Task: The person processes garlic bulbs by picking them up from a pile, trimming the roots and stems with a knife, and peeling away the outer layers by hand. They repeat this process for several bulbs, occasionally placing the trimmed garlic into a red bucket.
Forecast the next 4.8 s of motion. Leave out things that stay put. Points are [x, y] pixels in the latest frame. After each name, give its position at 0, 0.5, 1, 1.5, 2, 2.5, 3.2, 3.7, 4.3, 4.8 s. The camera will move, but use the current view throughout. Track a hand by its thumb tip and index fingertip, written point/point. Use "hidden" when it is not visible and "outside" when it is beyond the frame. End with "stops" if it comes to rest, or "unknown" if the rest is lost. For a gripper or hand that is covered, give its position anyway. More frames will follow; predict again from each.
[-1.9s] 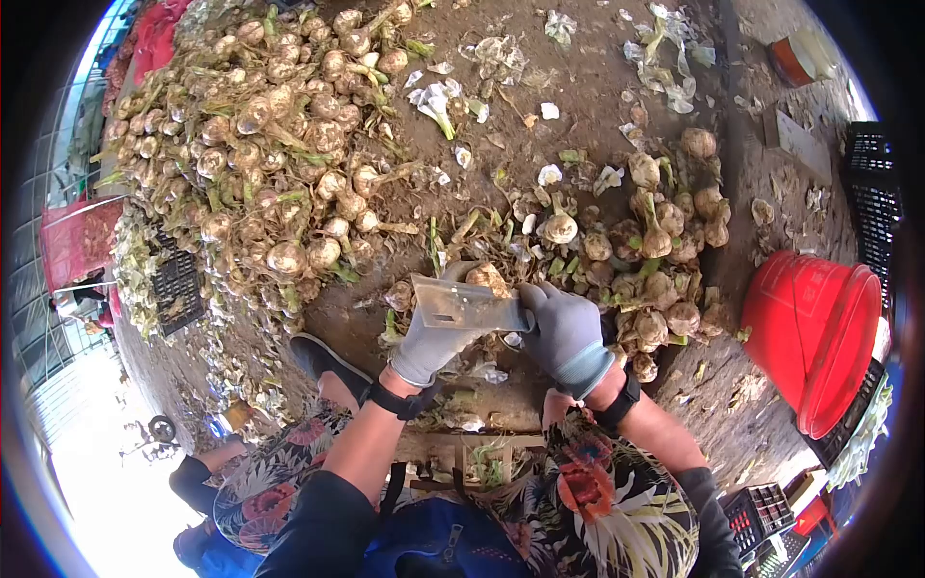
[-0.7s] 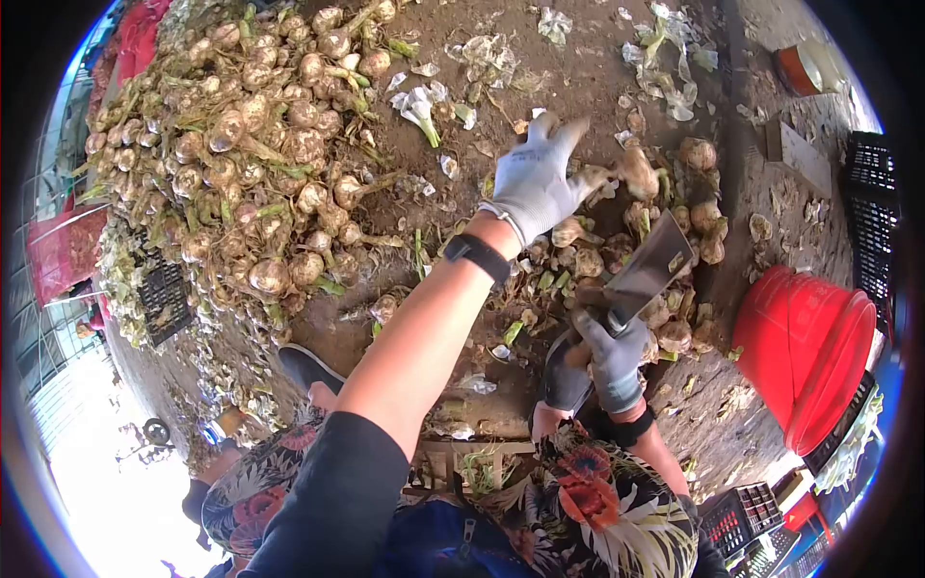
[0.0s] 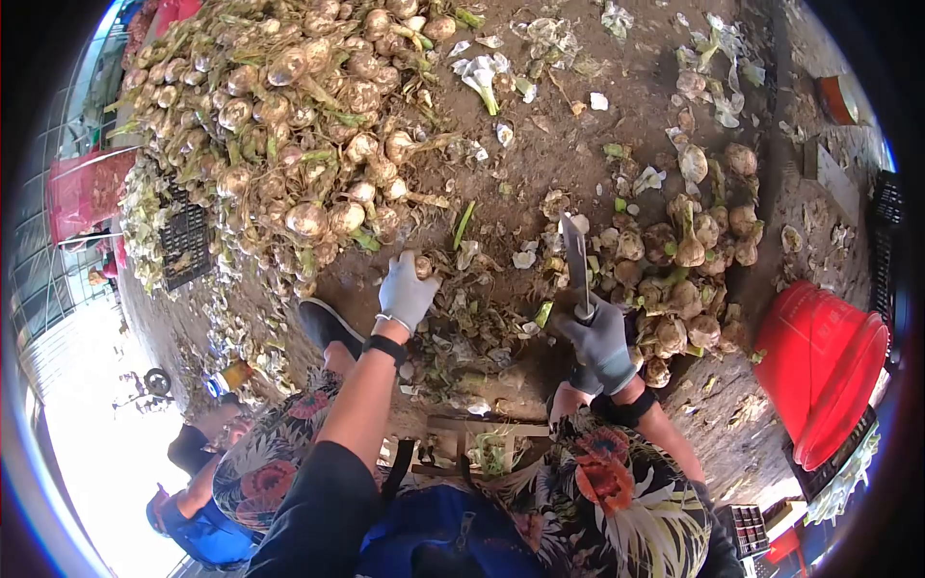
steel cleaver: [577, 263] [604, 220] [528, 266] [520, 276] [531, 272] [507, 330] [568, 267] [565, 294] [593, 202] [500, 296]
garlic bulb: [421, 266] [519, 276] [534, 305] [529, 316] [530, 323] [527, 293] [523, 313] [704, 298] hidden hidden
garlic bulb: [395, 189] [395, 189] [395, 189] [395, 189] [395, 189] [395, 189] [395, 189] [395, 189] [486, 235] [522, 269]
left hand: [433, 271]/[416, 250] [535, 303]/[531, 263] [541, 331]/[543, 280] [532, 342]/[535, 291] [530, 356]/[539, 300] [532, 324]/[530, 279] [540, 343]/[537, 288] [583, 244]/[585, 207] [482, 255]/[480, 244] [514, 300]/[512, 276]
right hand: [558, 314]/[558, 302] [553, 287]/[552, 272] [579, 303]/[579, 288] [571, 316]/[571, 290] [580, 310]/[585, 299] [569, 338]/[569, 325] [583, 312]/[585, 300] [547, 312]/[551, 297] [542, 260]/[541, 249] [554, 313]/[549, 280]

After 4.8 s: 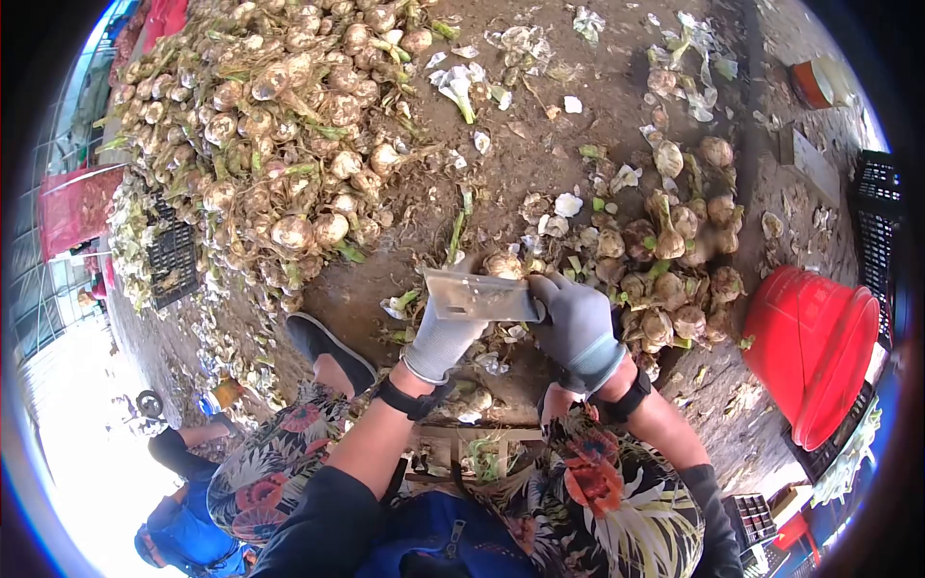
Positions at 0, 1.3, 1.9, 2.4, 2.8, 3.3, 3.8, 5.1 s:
steel cleaver: [483, 298] [567, 240] [579, 194] [484, 294] [554, 242] [552, 283] [600, 200] [548, 242]
garlic bulb: [384, 159] [383, 151] [508, 263] [504, 265] [508, 302] [632, 304] hidden hidden
garlic bulb: hidden hidden [348, 164] [348, 164] [348, 164] [348, 164] [483, 227] [490, 314]
left hand: [497, 301]/[494, 277] [392, 168]/[402, 135] [527, 287]/[515, 243] [497, 313]/[489, 257] [527, 331]/[523, 276] [561, 230]/[546, 175] [495, 249]/[498, 212] [504, 321]/[497, 284]
right hand: [538, 312]/[530, 280] [550, 291]/[553, 284] [539, 252]/[532, 251] [548, 308]/[539, 285] [550, 292]/[553, 273] [534, 320]/[537, 310] [554, 240]/[546, 241] [531, 304]/[531, 291]

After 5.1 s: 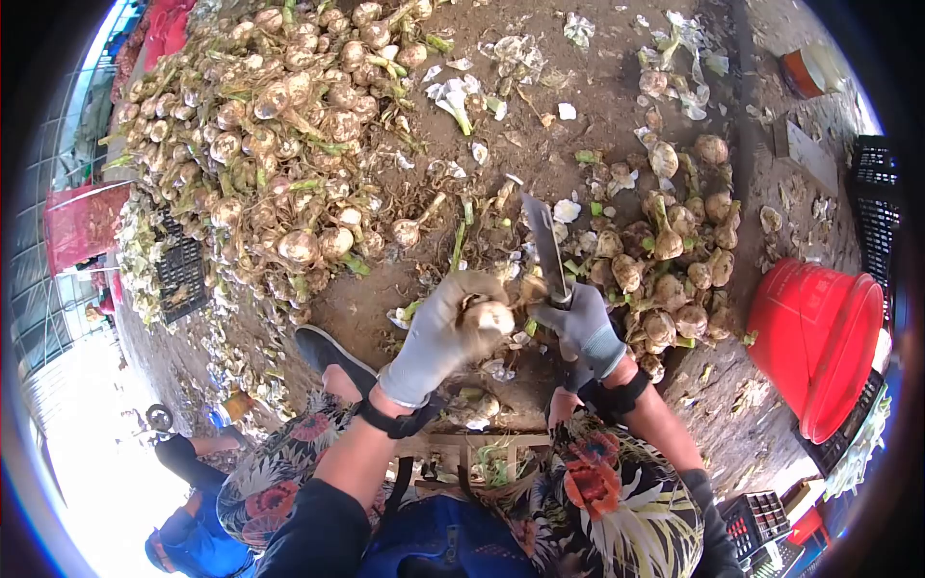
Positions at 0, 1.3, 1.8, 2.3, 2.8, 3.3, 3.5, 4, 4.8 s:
steel cleaver: [546, 249] [508, 273] [511, 260] [524, 261] [567, 239] [568, 219] [505, 299] [496, 305] [524, 258]
garlic bulb: [406, 231] [489, 286] [493, 299] hidden hidden hidden hidden hidden hidden
garlic bulb: [298, 247] [298, 247] [298, 247] [298, 247] [355, 250] [511, 300] [491, 305] [497, 279] [488, 311]
left hand: [503, 325]/[496, 290] [504, 316]/[499, 279] [505, 328]/[501, 278] [561, 363]/[604, 327] [368, 266]/[349, 223] [531, 339]/[509, 271] [505, 333]/[495, 282] [517, 339]/[500, 277] [491, 294]/[497, 273]
right hand: [532, 309]/[532, 297] [529, 303]/[537, 276] [553, 302]/[553, 288] [558, 309]/[541, 308] [534, 291]/[537, 280] [532, 277]/[522, 272] [537, 316]/[539, 285] [530, 328]/[533, 301] [527, 310]/[532, 298]

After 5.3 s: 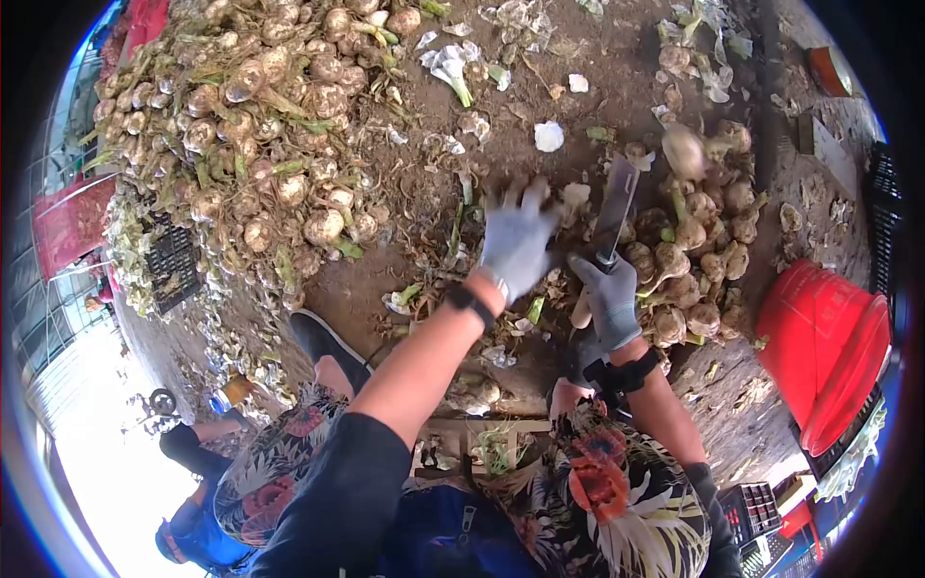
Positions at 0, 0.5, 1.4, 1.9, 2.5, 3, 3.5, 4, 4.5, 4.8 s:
steel cleaver: [614, 211] [587, 226] [551, 215] [481, 298] [458, 308] [570, 224] [494, 239] [547, 241] [551, 210] [450, 304]
garlic bulb: [684, 150] [626, 90] stops
garlic bulb: [324, 225] [324, 225] [415, 251] [471, 296] [475, 274] [482, 292] [565, 291] [740, 91] stops
garlic bulb: hidden hidden hidden hidden hidden hidden hidden [340, 206] [476, 277] [456, 273]
left hand: [543, 248]/[557, 210] [488, 404]/[492, 386] [423, 270]/[412, 227] [476, 312]/[470, 275] [461, 319]/[454, 284] [443, 293]/[455, 269] [581, 340]/[578, 309] [373, 253]/[370, 221] [502, 304]/[473, 250] [472, 314]/[444, 255]
right hand: [571, 262]/[576, 253] [557, 276]/[560, 268] [513, 284]/[511, 275] [527, 321]/[526, 291] [523, 313]/[521, 294] [511, 304]/[506, 278] [513, 306]/[520, 286] [527, 299]/[533, 295] [501, 271]/[495, 261] [511, 312]/[507, 292]

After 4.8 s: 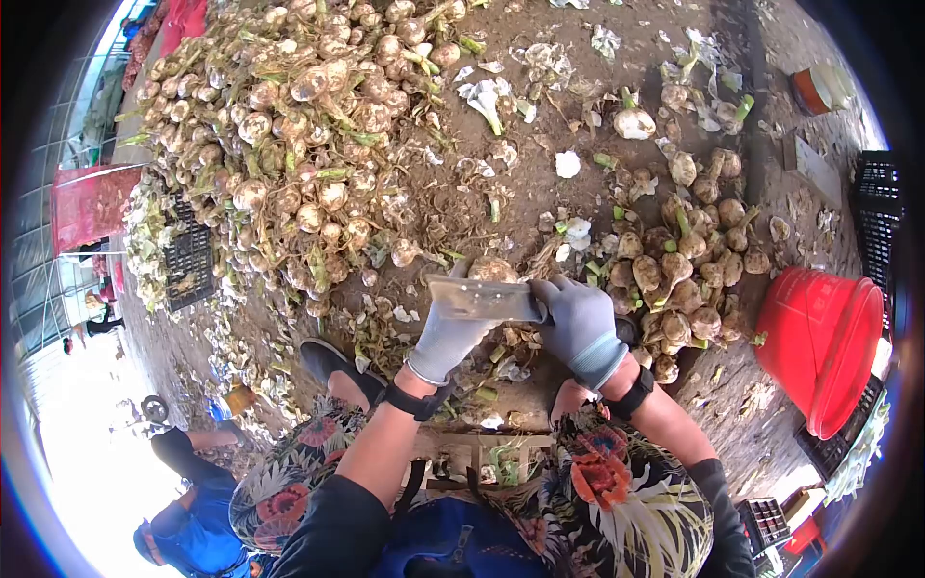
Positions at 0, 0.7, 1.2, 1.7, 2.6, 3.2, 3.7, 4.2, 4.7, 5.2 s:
steel cleaver: [484, 301] [468, 320] [518, 276] [568, 271] [489, 299] [559, 283] [523, 268] [553, 258] [553, 228] [487, 312]
garlic bulb: [491, 273] [489, 292] [499, 328] [703, 273] hidden hidden hidden hidden hidden hidden
garlic bulb: [403, 251] [403, 251] [403, 251] [403, 251] [489, 281] [518, 301] [603, 287] hidden hidden hidden
garlic bulb: [356, 230] [356, 230] [356, 230] [356, 230] [356, 230] [356, 230] [356, 230] [367, 246] [496, 298] [502, 280]
left hand: [505, 310]/[480, 257] [498, 329]/[481, 270] [498, 345]/[508, 324] [543, 280]/[528, 244] [502, 313]/[498, 289] [533, 331]/[523, 284] [587, 341]/[606, 320] [387, 267]/[373, 240] [520, 326]/[493, 265] [521, 322]/[501, 269]
right hand: [538, 310]/[536, 291] [539, 323]/[535, 310] [535, 315]/[537, 295] [582, 304]/[583, 293] [534, 311]/[533, 290] [555, 309]/[557, 294] [549, 322]/[549, 311] [541, 308]/[544, 301] [517, 287]/[512, 279] [550, 320]/[541, 298]

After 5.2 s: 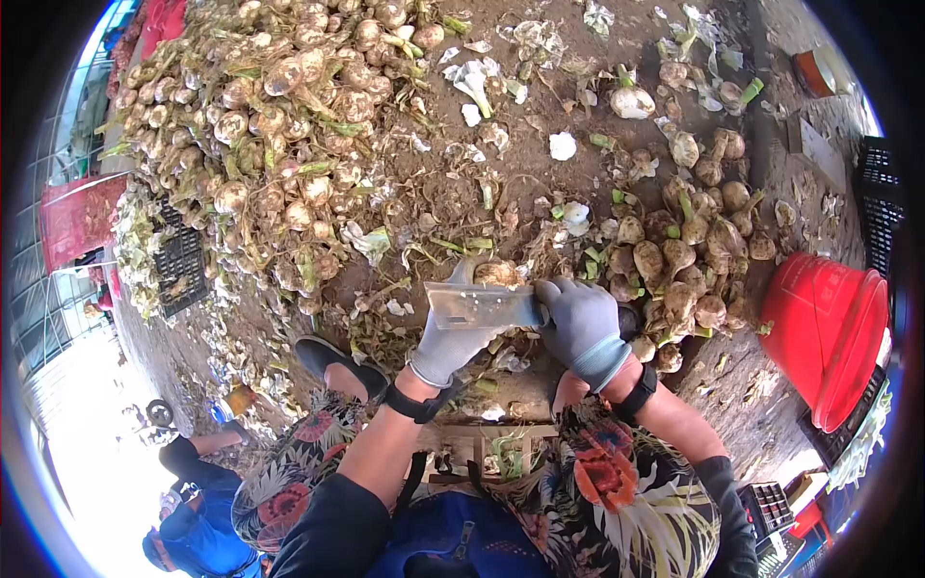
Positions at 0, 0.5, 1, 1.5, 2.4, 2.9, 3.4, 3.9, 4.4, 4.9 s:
steel cleaver: [481, 306] [514, 262] [565, 250] [589, 188] [463, 295] [563, 228] [518, 263] [597, 193] [665, 130] [493, 266]
garlic bulb: [496, 276] [487, 302] hidden hidden hidden hidden hidden hidden hidden hidden
garlic bulb: hidden hidden hidden [374, 243] [479, 267] [500, 295] [470, 297] [716, 328] [772, 247] [772, 247]
garlic bulb: hidden hidden hidden [321, 195] [485, 116] [485, 116] [485, 116] [485, 116] [529, 169] [510, 238]
left hand: [518, 317]/[495, 262] [501, 332]/[508, 325] [309, 198]/[255, 192] [366, 272]/[354, 257] [473, 302]/[465, 275] [488, 314]/[496, 272] [466, 290]/[477, 265] [613, 200]/[584, 133] [531, 186]/[529, 147] [524, 281]/[507, 231]
right hand: [549, 313]/[539, 290] [537, 303]/[540, 284] [554, 305]/[561, 298] [556, 237]/[561, 236] [522, 302]/[517, 286] [533, 288]/[523, 279] [510, 296]/[515, 278] [527, 298]/[527, 283] [604, 176]/[604, 165] [553, 275]/[551, 256]

